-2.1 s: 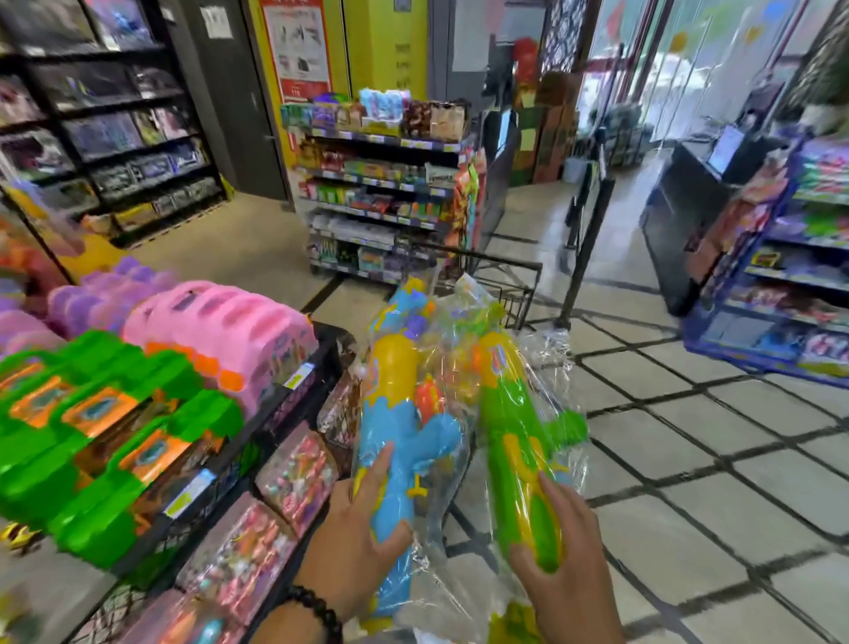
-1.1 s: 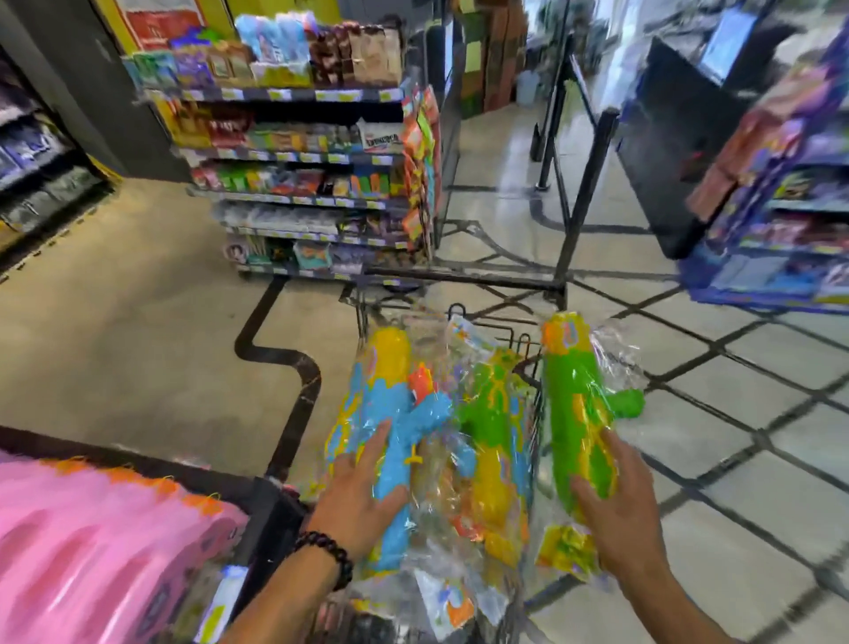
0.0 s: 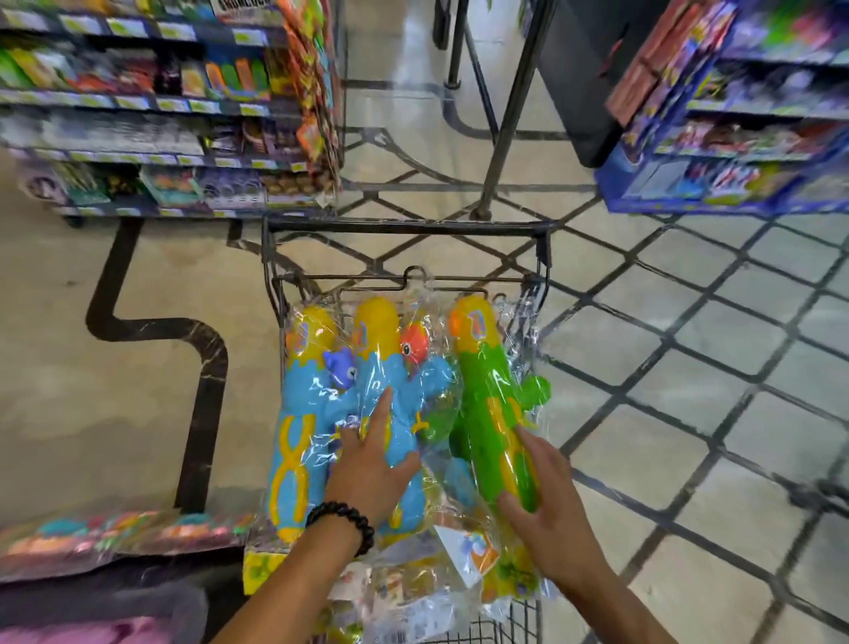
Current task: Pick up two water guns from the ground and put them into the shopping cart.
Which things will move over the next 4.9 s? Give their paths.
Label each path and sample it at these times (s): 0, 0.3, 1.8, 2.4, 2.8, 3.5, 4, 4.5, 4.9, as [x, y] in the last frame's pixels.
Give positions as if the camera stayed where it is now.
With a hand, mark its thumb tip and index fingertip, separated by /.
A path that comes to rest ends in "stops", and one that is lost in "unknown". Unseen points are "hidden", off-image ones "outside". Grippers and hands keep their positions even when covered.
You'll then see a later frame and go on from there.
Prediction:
blue water gun with red fish: [385, 401] [392, 400] [548, 602] hidden hidden hidden hidden hidden hidden
green water gun with blue fish: [491, 398] [482, 392] [632, 508] [632, 508] hidden hidden hidden hidden hidden
left hand: [418, 451]/[389, 388] [421, 443]/[389, 382] [751, 631]/[745, 491] outside unknown
right hand: [503, 498]/[515, 427] [484, 473]/[502, 409] [799, 642]/[840, 536] outside unknown

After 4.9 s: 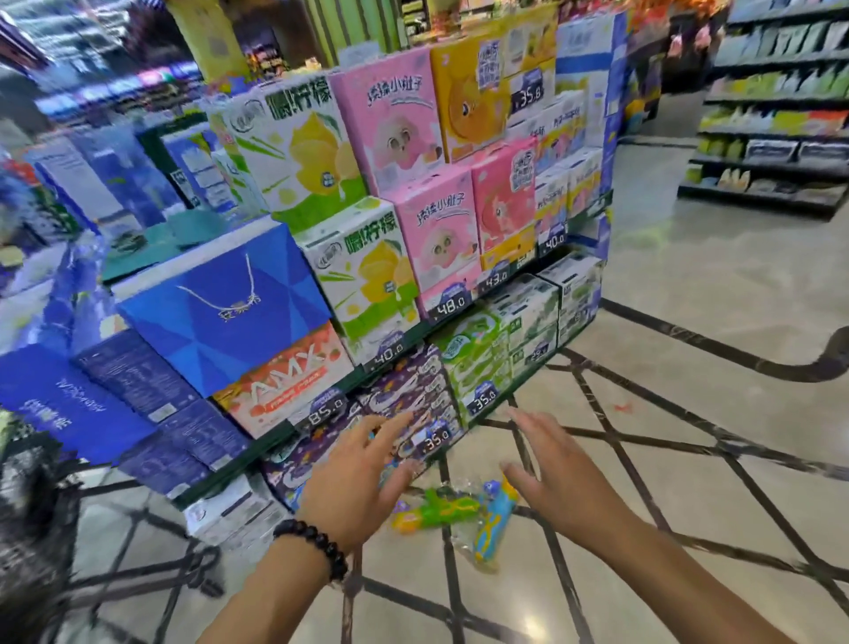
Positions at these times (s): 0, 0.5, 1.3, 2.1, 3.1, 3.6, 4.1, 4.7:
green water gun with purple fish: [435, 513] [435, 513] [435, 513] [435, 513] [448, 492] [493, 423] [542, 343] [617, 452]
blue water gun with purple fish: [495, 520] [495, 520] [495, 520] [495, 520] [517, 497] [580, 458] [695, 443] outside
left hand: [412, 460]/[407, 411] [402, 390]/[401, 373] [414, 422]/[423, 407] [432, 513]/[439, 493] [444, 508]/[451, 475] [488, 442]/[499, 402] [531, 366]/[565, 316] [579, 484]/[690, 437]
right hand: [506, 466]/[507, 412] [477, 398]/[478, 372] [471, 436]/[485, 421] [483, 518]/[491, 504] [493, 513]/[512, 489] [547, 472]/[578, 445] [627, 451]/[701, 429] outside

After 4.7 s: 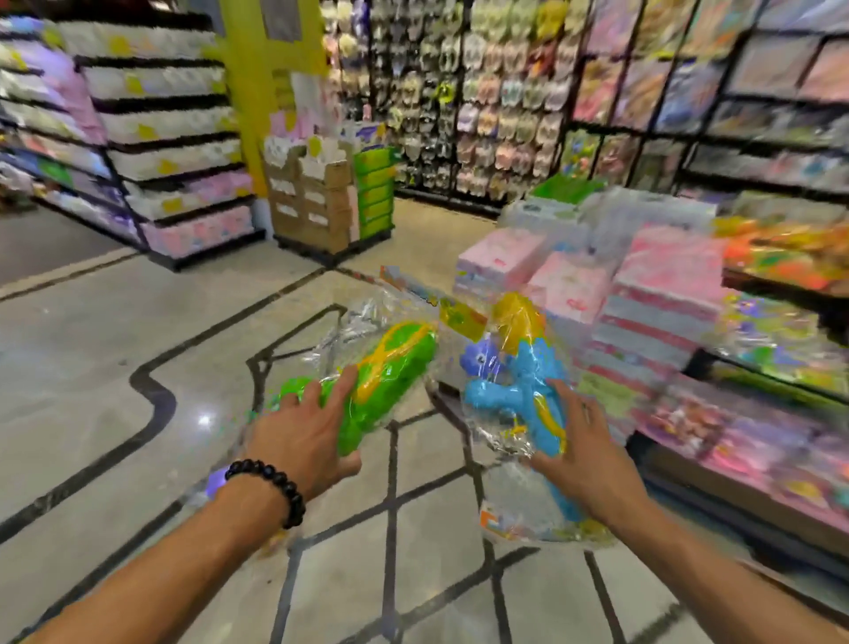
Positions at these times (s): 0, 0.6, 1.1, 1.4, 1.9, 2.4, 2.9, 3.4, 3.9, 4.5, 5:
green water gun with purple fish: [352, 418] outside outside outside outside outside outside outside outside outside outside
blue water gun with purple fish: [540, 398] outside outside outside outside outside outside outside outside outside outside
left hand: [371, 455]/[356, 363] [821, 502]/outside outside outside outside outside outside outside outside outside outside
right hand: [529, 457]/[555, 384] outside outside outside outside outside outside outside outside outside outside

